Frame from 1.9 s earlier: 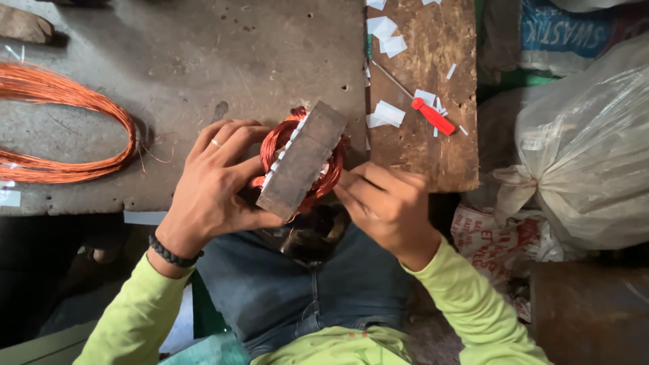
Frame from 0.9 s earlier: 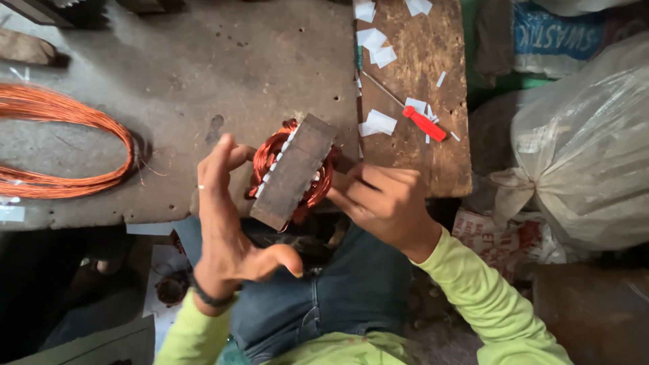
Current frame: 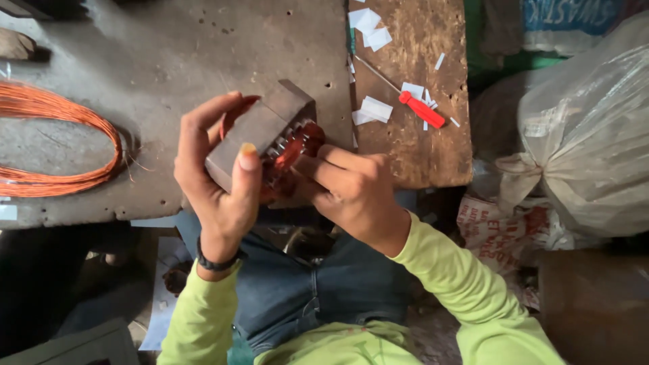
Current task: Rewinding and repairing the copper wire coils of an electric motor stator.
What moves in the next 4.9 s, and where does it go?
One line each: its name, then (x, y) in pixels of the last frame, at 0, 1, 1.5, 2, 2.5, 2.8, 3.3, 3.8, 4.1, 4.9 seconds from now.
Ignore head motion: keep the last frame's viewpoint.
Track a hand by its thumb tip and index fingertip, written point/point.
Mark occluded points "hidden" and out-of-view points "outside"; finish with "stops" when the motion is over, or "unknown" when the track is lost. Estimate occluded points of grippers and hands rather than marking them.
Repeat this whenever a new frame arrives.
motor stator with copper windings: (264, 140) (269, 130) (272, 125) (255, 133) (277, 131) (279, 136) (250, 138) (263, 152) (300, 156) (255, 150)
left hand: (256, 144)/(234, 104) (273, 125)/(245, 81) (282, 103)/(266, 90) (259, 88)/(252, 80) (301, 129)/(274, 106) (300, 143)/(279, 108) (258, 102)/(249, 91) (278, 153)/(264, 117) (305, 189)/(326, 111) (237, 103)/(243, 97)
right hand: (300, 176)/(294, 161) (322, 191)/(313, 181) (278, 193)/(267, 183) (277, 178)/(270, 172) (309, 181)/(281, 182) (315, 181)/(279, 185) (274, 188)/(263, 181) (328, 185)/(313, 181) (333, 189)/(352, 156) (283, 198)/(268, 183)

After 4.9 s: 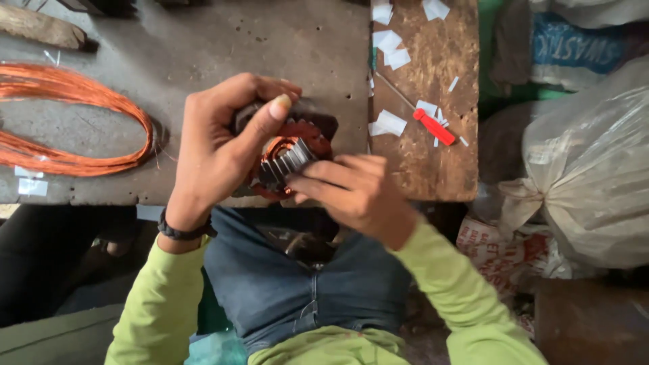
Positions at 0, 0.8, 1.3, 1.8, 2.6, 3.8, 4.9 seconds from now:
motor stator with copper windings: (287, 147) (306, 144) (297, 142) (320, 153) (322, 143) (296, 138) (295, 132)
red-handled screwdriver: (419, 115) (419, 115) (419, 115) (419, 115) (419, 115) (419, 118) (329, 212)
left hand: (281, 101)/(284, 97) (312, 113)/(306, 105) (293, 105)/(289, 97) (280, 225)/(242, 182) (340, 204)/(304, 175) (326, 150)/(246, 9) (315, 149)/(263, 53)
right hand: (304, 196)/(293, 180) (312, 188)/(297, 180) (356, 178)/(365, 136) (327, 202)/(338, 177) (326, 197)/(354, 158) (422, 131)/(429, 112) (326, 218)/(321, 193)

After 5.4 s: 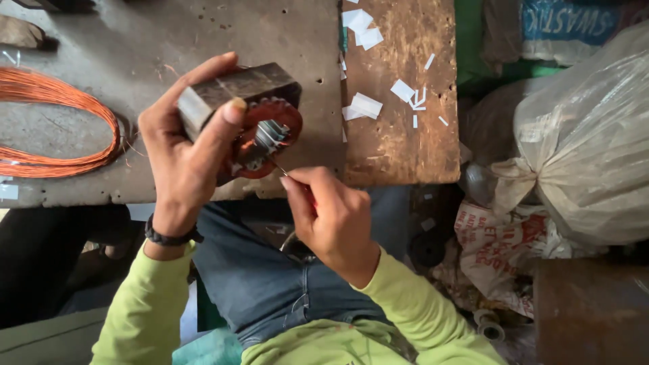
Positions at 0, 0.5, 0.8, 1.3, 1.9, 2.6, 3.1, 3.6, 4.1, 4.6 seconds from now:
motor stator with copper windings: (246, 117) (249, 128) (260, 113) (284, 98) (291, 98) (263, 86) (260, 142) (240, 168) (238, 168) (289, 136)
red-handled screwdriver: (296, 184) (293, 174) (309, 190) (354, 182) (334, 162) (312, 139) (441, 124) (377, 57) stops
left hand: (243, 109)/(218, 51) (247, 122)/(233, 76) (254, 92)/(244, 60) (306, 82)/(294, 54) (316, 88)/(297, 58) (267, 56)/(266, 38) (280, 162)/(194, 63) (243, 193)/(196, 115) (243, 191)/(181, 109) (295, 157)/(216, 69)
right hand: (286, 178)/(295, 176) (279, 174)/(286, 172) (301, 185)/(303, 183) (343, 178)/(349, 171) (309, 160)/(321, 162) (301, 136)/(313, 140) (441, 121)/(447, 117) (357, 166)/(357, 128) (375, 153)/(383, 115) (404, 129)/(418, 103)

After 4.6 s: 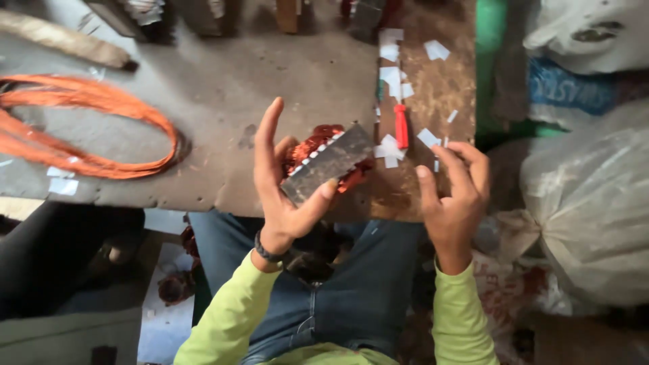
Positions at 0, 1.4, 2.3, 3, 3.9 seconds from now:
motor stator with copper windings: (324, 164) (327, 165) (327, 165) (327, 165) (323, 179)
oval copper wire coil: (86, 93) (103, 225) (333, 269) (364, 285) (439, 232)
left hand: (330, 182)/(272, 105) (51, 241)/(52, 217) (324, 276)/(320, 281) (284, 278)/(299, 305) (306, 229)/(255, 155)
right hand: (422, 169)/(436, 149) (428, 166)/(439, 153) (334, 273)/(326, 276) (355, 272)/(412, 261) (413, 240)/(459, 211)

